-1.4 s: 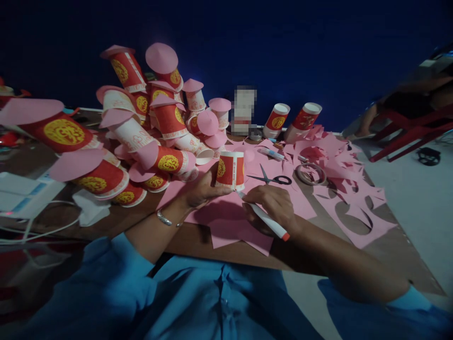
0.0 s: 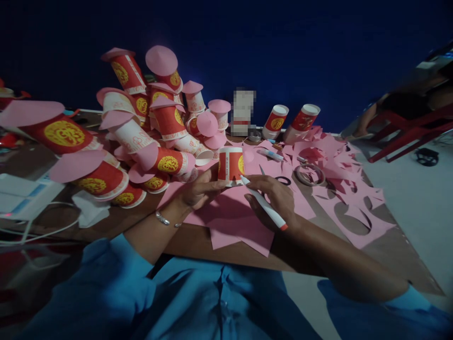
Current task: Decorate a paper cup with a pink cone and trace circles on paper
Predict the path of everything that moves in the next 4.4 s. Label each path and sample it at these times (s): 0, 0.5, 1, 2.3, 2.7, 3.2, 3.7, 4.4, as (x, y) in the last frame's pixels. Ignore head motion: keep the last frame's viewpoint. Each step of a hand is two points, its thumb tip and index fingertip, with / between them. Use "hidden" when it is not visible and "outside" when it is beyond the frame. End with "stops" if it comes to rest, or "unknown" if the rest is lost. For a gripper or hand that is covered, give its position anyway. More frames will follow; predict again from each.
white marker with red end: (265, 205) (267, 217) stops
left hand: (230, 185)/(236, 164) (231, 189)/(234, 167) (231, 190)/(235, 164) stops
right hand: (245, 195)/(245, 189) (245, 204)/(243, 201) (244, 204)/(242, 203) (243, 203)/(241, 200) (244, 202)/(241, 201) (244, 202)/(242, 202) (243, 201)/(241, 200) (246, 200)/(243, 203)

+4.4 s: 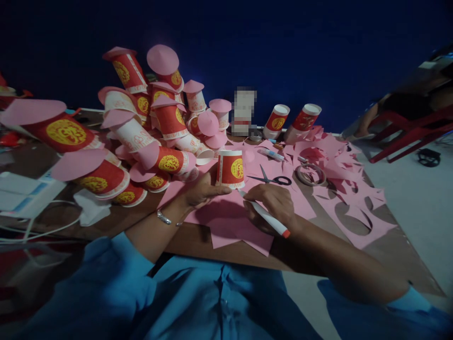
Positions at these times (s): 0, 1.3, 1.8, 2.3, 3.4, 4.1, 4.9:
right hand: (246, 199)/(244, 203) (248, 198)/(246, 195) (243, 200)/(242, 194) (244, 201)/(242, 200) (243, 200)/(240, 198) (245, 201)/(242, 202) (245, 200)/(243, 202)

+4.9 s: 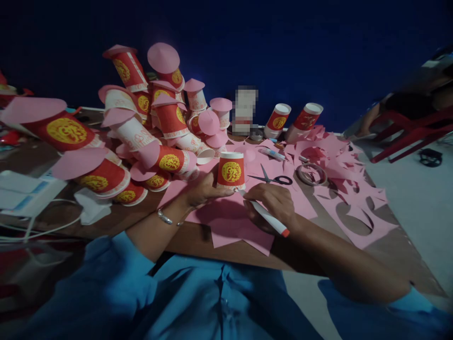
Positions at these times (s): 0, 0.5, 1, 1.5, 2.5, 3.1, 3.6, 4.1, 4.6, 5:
white marker with red end: (267, 216) (268, 217) (264, 210) (266, 216) (265, 213) (262, 211) (264, 216) (265, 213) (265, 199) (267, 176)
left hand: (237, 193)/(235, 171) (235, 191)/(234, 169) (231, 189)/(233, 166) (234, 191)/(233, 163) (233, 192)/(234, 170) (233, 193)/(235, 170) (234, 193)/(234, 169) (237, 191)/(232, 166) (234, 182)/(228, 157) (223, 179)/(236, 159)
right hand: (245, 200)/(244, 202) (248, 199)/(245, 203) (245, 198)/(243, 194) (245, 204)/(242, 199) (246, 198)/(243, 197) (244, 199)/(242, 196) (245, 200)/(243, 202) (246, 199)/(244, 198) (249, 190)/(245, 182) (240, 192)/(256, 159)

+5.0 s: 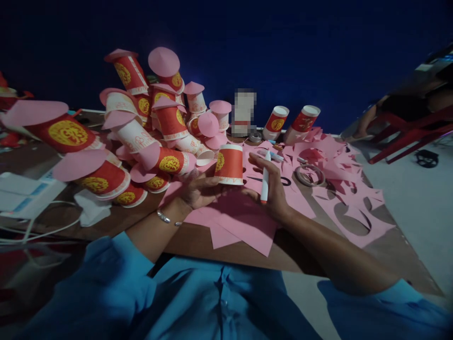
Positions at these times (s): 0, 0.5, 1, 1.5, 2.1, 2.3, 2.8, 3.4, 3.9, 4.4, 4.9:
red paper cup with gold emblem: (229, 165) (234, 173) (233, 175) (234, 173) (235, 175) (234, 176) (235, 176) (236, 178) (235, 175) (225, 167) (226, 166)
white marker with red end: (265, 178) (265, 176) (263, 177) (265, 174) (265, 182) (265, 183) (284, 169) (266, 204) (282, 192) (259, 175) (256, 184)
left hand: (222, 180)/(236, 161) (223, 186)/(241, 169) (234, 196)/(239, 170) (235, 195)/(240, 166) (242, 196)/(235, 167) (242, 196)/(235, 172) (245, 197)/(236, 173) (248, 202)/(237, 173) (243, 197)/(237, 174) (239, 183)/(225, 163) (239, 183)/(226, 161)
right hand: (240, 193)/(255, 161) (239, 199)/(255, 159) (238, 200)/(254, 159) (249, 181)/(255, 158) (251, 178)/(247, 162) (251, 178)/(248, 161) (275, 160)/(273, 152) (249, 193)/(249, 190) (257, 182)/(259, 184) (240, 165)/(240, 167) (238, 176)/(238, 175)

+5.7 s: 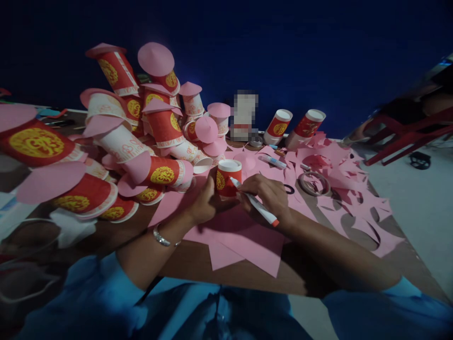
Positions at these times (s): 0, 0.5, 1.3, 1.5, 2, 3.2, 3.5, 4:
white marker with red end: (256, 203) (257, 201) (265, 195) (265, 196) (265, 205) (252, 207) stops
right hand: (240, 191)/(237, 194) (242, 187)/(240, 192) (247, 181)/(246, 184) (246, 183)/(245, 186) (247, 190)/(245, 194) (236, 194)/(235, 195) (237, 196)/(235, 201) (239, 195)/(236, 200)

